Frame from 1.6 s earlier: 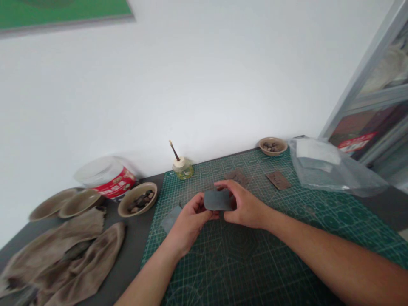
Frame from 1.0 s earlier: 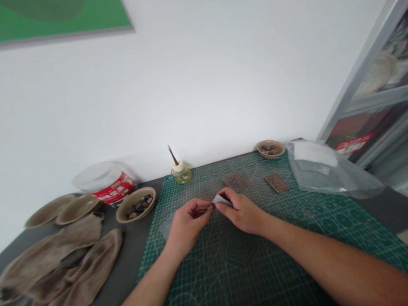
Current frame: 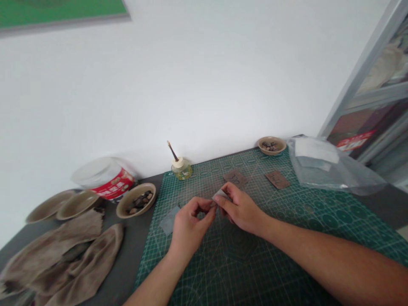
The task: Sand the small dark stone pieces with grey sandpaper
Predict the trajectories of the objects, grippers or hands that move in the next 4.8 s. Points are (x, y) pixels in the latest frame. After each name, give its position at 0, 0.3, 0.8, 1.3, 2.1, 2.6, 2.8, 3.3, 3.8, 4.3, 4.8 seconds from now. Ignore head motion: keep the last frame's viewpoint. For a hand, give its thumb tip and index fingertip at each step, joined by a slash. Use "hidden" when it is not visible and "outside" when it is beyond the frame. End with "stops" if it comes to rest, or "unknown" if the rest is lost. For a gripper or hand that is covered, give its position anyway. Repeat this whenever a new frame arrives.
grey sandpaper piece: (221, 195) (220, 196) (222, 192) (223, 191) (225, 185) (219, 202) (219, 199) stops
right hand: (217, 198)/(219, 201) (217, 197)/(220, 201) (219, 195)/(221, 198) (217, 196)/(221, 199) (223, 189)/(224, 189) (218, 201)/(219, 199) (218, 200)/(219, 199) stops

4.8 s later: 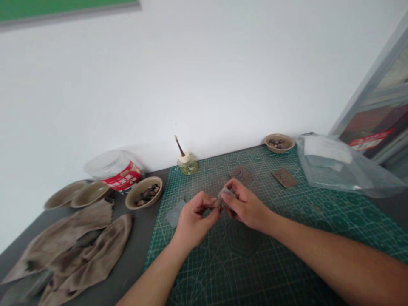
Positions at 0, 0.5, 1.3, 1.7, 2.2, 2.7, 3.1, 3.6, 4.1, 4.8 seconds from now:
grey sandpaper piece: (226, 193) (232, 183) (227, 197) (227, 201) (227, 203) (237, 188) (235, 181) (229, 196) (220, 201) (221, 203)
small dark stone piece: (217, 203) (213, 195) (217, 202) (219, 205) (219, 206) (207, 194) (180, 186) (175, 189) (137, 214) (122, 279)
left hand: (219, 209)/(214, 209) (216, 201)/(214, 199) (219, 208)/(218, 200) (221, 211)/(218, 204) (222, 212)/(219, 206) (211, 200)/(208, 195) (186, 190)/(182, 187) (180, 194)/(175, 189) (144, 217)/(139, 210) (122, 290)/(132, 268)
right hand: (223, 193)/(225, 194) (228, 189)/(228, 189) (224, 206)/(218, 204) (225, 209)/(219, 205) (225, 213)/(219, 209) (233, 194)/(229, 191) (234, 185)/(233, 179) (228, 201)/(226, 189) (225, 208)/(220, 202) (162, 261)/(167, 222)

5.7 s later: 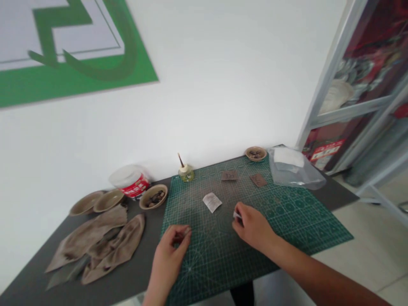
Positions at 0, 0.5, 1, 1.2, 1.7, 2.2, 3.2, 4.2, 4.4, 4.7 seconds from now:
grey sandpaper piece: (237, 216) (231, 207) (229, 212) (227, 213) (227, 214) (227, 217) (226, 218) (228, 216) stops
small dark stone piece: (187, 231) (220, 216) (220, 215) (220, 216) (220, 217) (219, 218) (221, 220) stops
left hand: (192, 235)/(190, 232) (220, 220)/(222, 219) (220, 220)/(223, 216) (219, 220)/(222, 217) (220, 220)/(219, 216) (219, 222)/(219, 214) (221, 225)/(221, 219) (224, 227)/(219, 217) stops
right hand: (237, 221)/(236, 219) (227, 212)/(227, 213) (225, 213)/(221, 212) (225, 215)/(220, 213) (224, 218)/(220, 215) (225, 220)/(220, 217) (225, 222)/(218, 219) (225, 224)/(222, 223) stops

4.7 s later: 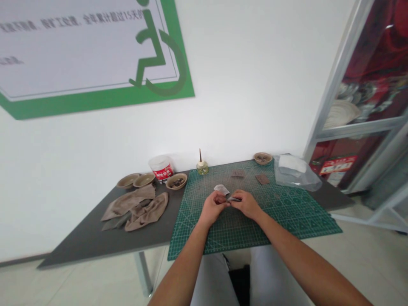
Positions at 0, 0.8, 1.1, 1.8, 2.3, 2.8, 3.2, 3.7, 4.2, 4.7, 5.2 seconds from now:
grey sandpaper piece: (233, 199) (232, 188) (224, 181) (226, 178) (226, 175) (233, 196) (237, 182) (222, 178) (224, 179) (224, 178) (227, 174)
small dark stone piece: (228, 201) (224, 192) (220, 181) (221, 179) (218, 177) (215, 178) (222, 182) (218, 179) (219, 180) (219, 179) (218, 176)
left hand: (230, 206)/(225, 198) (225, 195)/(224, 193) (220, 184)/(221, 183) (221, 181)/(220, 182) (218, 179)/(218, 179) (216, 179)/(214, 179) (222, 183)/(221, 183) (218, 182)/(217, 184) (220, 180)/(218, 184) (220, 180)/(219, 182) (220, 178)/(218, 176)
right hand: (230, 204)/(230, 204) (230, 191)/(230, 194) (224, 185)/(219, 180) (225, 180)/(222, 178) (226, 178)/(222, 176) (238, 203)/(230, 192) (236, 184)/(231, 183) (222, 181)/(218, 179) (223, 179)/(220, 178) (223, 180)/(219, 177) (226, 176)/(224, 176)

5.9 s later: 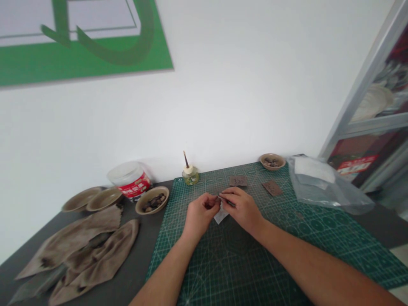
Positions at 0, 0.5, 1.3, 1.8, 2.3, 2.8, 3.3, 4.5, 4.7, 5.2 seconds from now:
grey sandpaper piece: (224, 199) (224, 204) (226, 201) (230, 192) (227, 199) (228, 196) (228, 195) (224, 201) stops
left hand: (218, 205)/(217, 207) (218, 205)/(216, 208) (220, 205)/(217, 208) (221, 202)/(219, 198) (221, 203)/(220, 203) (220, 201)/(216, 197) (220, 201)/(217, 197) (222, 208)/(221, 203) stops
right hand: (223, 203)/(216, 198) (224, 204)/(217, 199) (223, 204)/(217, 199) (228, 196)/(225, 198) (226, 202)/(220, 198) (227, 200)/(221, 196) (228, 200)/(223, 196) (225, 204)/(217, 202) stops

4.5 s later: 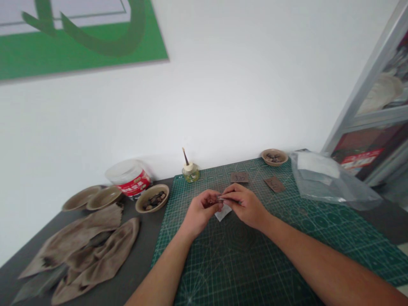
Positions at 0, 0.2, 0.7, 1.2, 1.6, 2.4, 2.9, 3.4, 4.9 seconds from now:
grey sandpaper piece: (225, 198) (226, 199) (225, 201) (224, 199) (217, 243) (218, 246) (220, 247) (220, 248) (218, 245)
small dark stone piece: (219, 201) (220, 202) (219, 204) (204, 189) (198, 198) hidden hidden hidden hidden
left hand: (223, 206)/(221, 200) (224, 207)/(222, 202) (223, 207)/(222, 202) (205, 190)/(203, 188) (199, 202)/(200, 197) (218, 268)/(225, 259) (215, 266)/(221, 265) (215, 269)/(219, 270) (214, 270)/(218, 270)
right hand: (226, 201)/(218, 200) (226, 202)/(218, 201) (226, 203)/(218, 202) (223, 207)/(220, 204) (220, 245)/(218, 229) (226, 255)/(225, 250) (227, 258)/(228, 259) stops

